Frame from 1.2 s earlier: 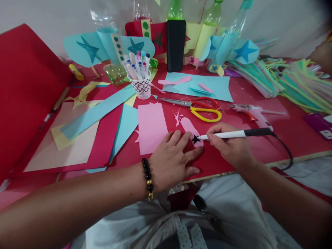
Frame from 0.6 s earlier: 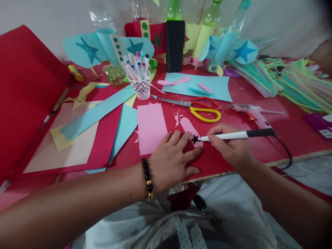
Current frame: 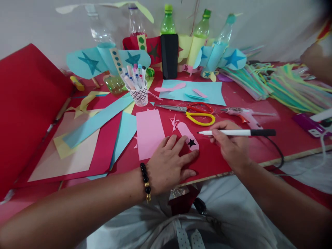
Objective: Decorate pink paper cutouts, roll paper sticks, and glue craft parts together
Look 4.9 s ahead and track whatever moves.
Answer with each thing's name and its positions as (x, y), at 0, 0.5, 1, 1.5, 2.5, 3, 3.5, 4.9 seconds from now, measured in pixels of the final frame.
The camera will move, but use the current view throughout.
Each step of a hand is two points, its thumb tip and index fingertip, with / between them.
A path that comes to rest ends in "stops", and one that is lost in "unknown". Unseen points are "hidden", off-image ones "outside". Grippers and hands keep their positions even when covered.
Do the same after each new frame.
white marker with black cap: (237, 133) (235, 136) (232, 135) (233, 136) (212, 145) (211, 145) (228, 133) (222, 130)
pink oval paper cutout with black stars: (188, 136) (188, 136) (187, 139) (191, 142) (189, 134) (184, 132) stops
left hand: (198, 173)/(199, 151) (189, 140)/(186, 131) (190, 127)/(189, 121) (188, 127)/(189, 129) (184, 133)/(182, 136) (198, 160)/(192, 141) (198, 163)/(192, 140) (197, 163)/(194, 142)
right hand: (215, 130)/(212, 131) (219, 126)/(212, 118) (222, 127)/(212, 119) (223, 128)/(213, 119) (204, 138)/(199, 136) (203, 137)/(198, 134) (208, 129)/(201, 123) (198, 135)/(199, 137)

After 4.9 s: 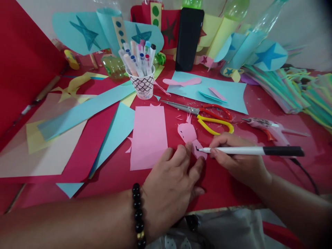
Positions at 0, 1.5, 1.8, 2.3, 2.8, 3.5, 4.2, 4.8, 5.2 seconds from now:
white marker with black cap: (251, 151) (263, 155) (254, 155) (253, 150) (255, 148) (256, 155) (255, 155) (255, 151) (254, 154)

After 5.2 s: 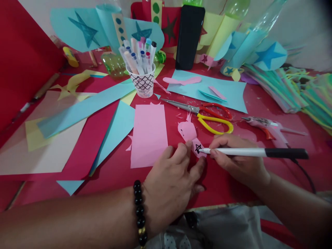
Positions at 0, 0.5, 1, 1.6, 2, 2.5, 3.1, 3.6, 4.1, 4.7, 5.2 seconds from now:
white marker with black cap: (253, 152) (250, 154) (253, 151) (258, 148) (262, 149) (257, 150) (251, 150) (252, 149) (254, 148) stops

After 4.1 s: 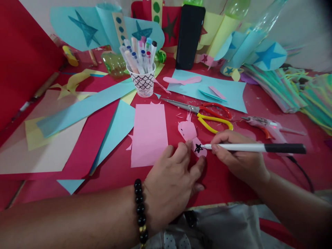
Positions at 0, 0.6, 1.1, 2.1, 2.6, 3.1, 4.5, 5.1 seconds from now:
right hand: (214, 147)/(215, 149) (216, 147)/(217, 150) (215, 148)/(216, 151) (212, 148)/(213, 152) (211, 151)/(211, 153) (213, 148)/(214, 152) (213, 153)/(214, 156) (214, 151)/(216, 154)

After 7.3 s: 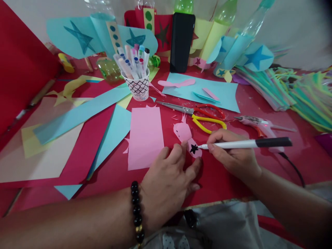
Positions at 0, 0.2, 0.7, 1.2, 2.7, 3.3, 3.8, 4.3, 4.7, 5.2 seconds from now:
white marker with black cap: (245, 144) (243, 145) (241, 144) (243, 143) (245, 145) (237, 146) (239, 146) (238, 146) (245, 144) (247, 145)

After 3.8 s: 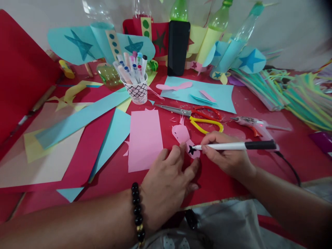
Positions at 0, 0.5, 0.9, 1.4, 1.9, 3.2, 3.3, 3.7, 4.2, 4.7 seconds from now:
white marker with black cap: (234, 146) (234, 146) (240, 144) (241, 145) (239, 146) (232, 152) (237, 150) (236, 148) stops
right hand: (204, 148)/(203, 149) (204, 147)/(204, 149) (208, 146)/(209, 150) (208, 147)/(210, 151) (207, 147)/(208, 150) (202, 154)/(202, 155) (204, 151)/(204, 153) (205, 152)/(206, 154) stops

